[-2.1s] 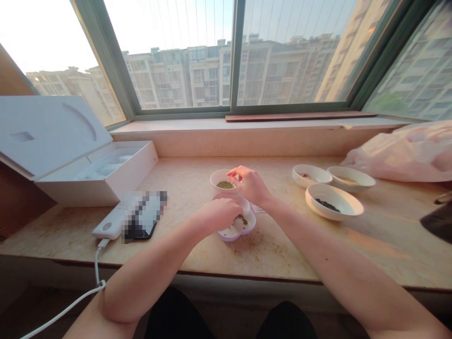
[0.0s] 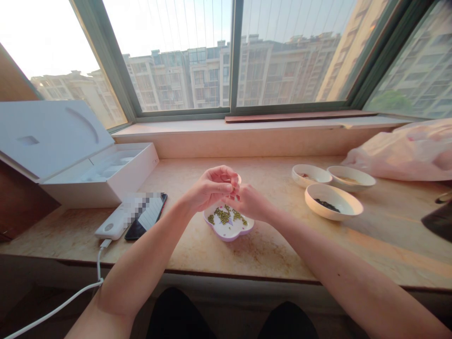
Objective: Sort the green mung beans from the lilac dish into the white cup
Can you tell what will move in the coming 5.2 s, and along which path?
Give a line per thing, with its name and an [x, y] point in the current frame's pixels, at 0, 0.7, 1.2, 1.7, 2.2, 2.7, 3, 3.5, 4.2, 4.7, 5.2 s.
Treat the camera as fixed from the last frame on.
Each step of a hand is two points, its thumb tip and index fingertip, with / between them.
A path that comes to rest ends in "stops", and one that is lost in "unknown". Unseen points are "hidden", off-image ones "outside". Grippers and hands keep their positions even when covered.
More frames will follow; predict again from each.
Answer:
left hand: [236, 191]/[233, 180] [236, 192]/[231, 181] [236, 193]/[231, 182] [226, 179]/[230, 181] [220, 179]/[224, 184] [219, 178]/[225, 180] [220, 179]/[227, 181] [221, 180]/[228, 182] [222, 181]/[229, 183] [222, 182]/[229, 184] [225, 187]/[229, 189]
right hand: [223, 199]/[224, 204] [225, 224]/[218, 219] [223, 223]/[213, 219] [224, 214]/[219, 218] [225, 211]/[220, 218] [218, 220]/[218, 218] [218, 219]/[217, 218] [221, 213]/[223, 216] [226, 208]/[223, 211] [225, 210]/[222, 211] [224, 202]/[229, 200]

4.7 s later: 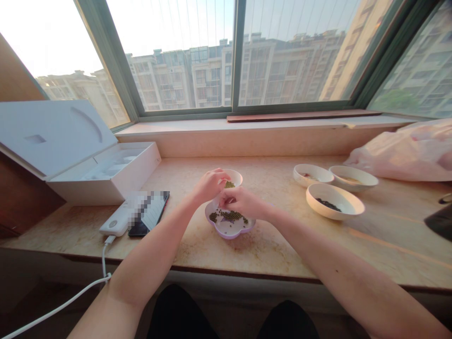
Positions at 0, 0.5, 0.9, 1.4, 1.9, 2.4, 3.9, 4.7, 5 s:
pinch of green mung beans: [223, 203] [227, 197] [234, 195] [235, 194] [236, 193] [234, 175] hidden hidden hidden
left hand: [223, 181]/[230, 183] [227, 186]/[230, 188] [225, 183]/[229, 187] [224, 182]/[229, 188] [224, 182]/[229, 187] [229, 210]/[236, 211] [233, 210]/[237, 216] [233, 210]/[240, 214] [242, 213]/[252, 215]
right hand: [226, 209]/[224, 210] [225, 200]/[230, 199] [235, 200]/[240, 195] [238, 198]/[242, 194] [236, 197]/[242, 193] [233, 176]/[232, 178] [233, 181]/[230, 182] stops

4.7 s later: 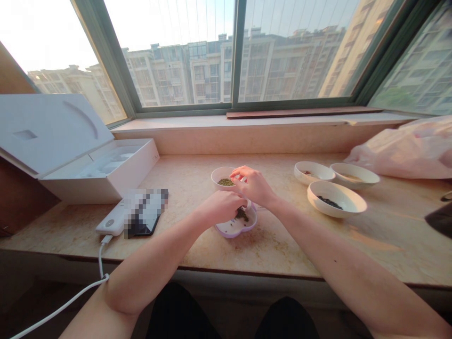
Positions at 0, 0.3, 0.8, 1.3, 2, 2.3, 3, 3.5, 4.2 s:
pinch of green mung beans: hidden [245, 209] [252, 211] [247, 210] [242, 203] [235, 177] hidden hidden hidden
left hand: [233, 208]/[240, 212] [242, 211]/[252, 214] [259, 220]/[253, 217] [252, 216]/[245, 214] [243, 208]/[240, 207] [238, 176]/[236, 178] [225, 177]/[227, 182] [230, 177]/[229, 181] [231, 177]/[231, 183]
right hand: [233, 179]/[230, 180] [235, 178]/[232, 178] [235, 179]/[232, 179] [233, 186]/[228, 183] [232, 187]/[229, 184] [228, 195]/[227, 201] [216, 219]/[215, 212] [214, 222]/[209, 221] [217, 216]/[219, 217]

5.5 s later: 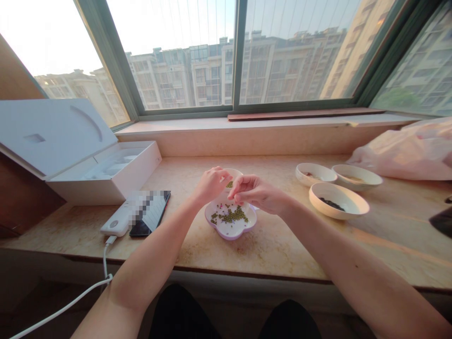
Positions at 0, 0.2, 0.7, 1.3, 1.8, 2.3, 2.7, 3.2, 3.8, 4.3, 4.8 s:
pinch of green mung beans: [232, 196] [234, 196] [237, 196] [236, 174] hidden hidden hidden hidden hidden hidden hidden
pinch of green mung beans: hidden hidden hidden hidden hidden hidden hidden [247, 199] [241, 189] [239, 195] [238, 195]
left hand: [228, 178]/[228, 186] [228, 180]/[228, 187] [234, 184]/[234, 191] [235, 220]/[247, 217] [232, 212]/[234, 221] [234, 210]/[236, 218] [235, 209]/[235, 217] [249, 205]/[248, 206] [243, 194]/[239, 186] [239, 199]/[232, 191] [238, 198]/[231, 191]
right hand: [234, 201]/[234, 196] [236, 202]/[236, 195] [240, 203]/[240, 196] [234, 175]/[238, 175] [242, 177]/[234, 172] [242, 177]/[238, 176] [242, 178]/[238, 177] [242, 178]/[238, 177] [236, 186]/[233, 187] [235, 189]/[233, 189] [234, 190]/[232, 189]

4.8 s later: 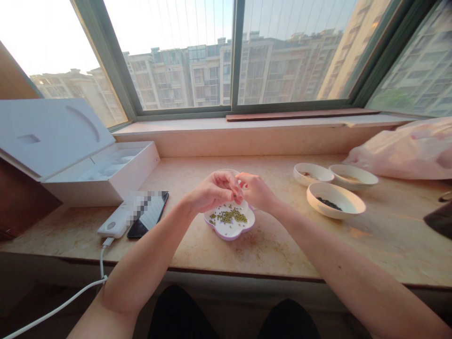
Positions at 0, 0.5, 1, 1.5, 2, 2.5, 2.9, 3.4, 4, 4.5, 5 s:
pinch of green mung beans: [237, 195] [238, 181] hidden hidden hidden hidden hidden hidden hidden hidden hidden
pinch of green mung beans: hidden hidden hidden hidden hidden [221, 210] [222, 208] [222, 205] [229, 191] [237, 184] [240, 186]
left hand: [236, 199]/[229, 191] [240, 184]/[239, 178] [228, 178]/[233, 177] [226, 180]/[233, 177] [230, 179]/[236, 179] [231, 180]/[236, 180] [231, 180]/[236, 179] [229, 178]/[235, 178] [225, 178]/[230, 176] [231, 185]/[234, 189] [239, 209]/[241, 207]
right hand: [233, 190]/[231, 189] [232, 188]/[230, 190] [229, 192]/[226, 193] [225, 234]/[211, 216] [219, 221]/[215, 221] [225, 213]/[221, 220] [227, 209]/[221, 214] [229, 209]/[223, 212] [228, 191]/[236, 188] [240, 189]/[246, 181] [242, 190]/[247, 181]

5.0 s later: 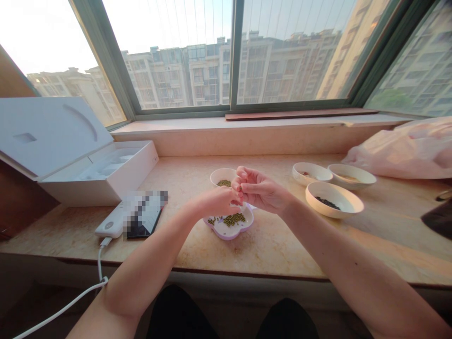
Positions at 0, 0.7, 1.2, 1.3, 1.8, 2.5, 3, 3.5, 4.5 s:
pinch of green mung beans: [238, 186] [238, 187] [236, 178] [233, 177] [233, 174] hidden hidden hidden hidden
pinch of green mung beans: hidden hidden hidden hidden [242, 220] [235, 189] [232, 189] [231, 187] [231, 179]
left hand: [238, 209]/[239, 207] [234, 215]/[238, 217] [232, 212]/[237, 217] [233, 210]/[237, 216] [241, 221]/[243, 223] [241, 193]/[237, 190] [232, 191]/[228, 190] [233, 189]/[228, 190] [232, 175]/[227, 186]
right hand: [241, 189]/[246, 180] [241, 191]/[246, 183] [235, 179]/[245, 174] [233, 177]/[243, 175] [235, 177]/[231, 178] [232, 186]/[229, 185] [228, 188]/[226, 186] [229, 191]/[229, 195] [222, 201]/[222, 204]

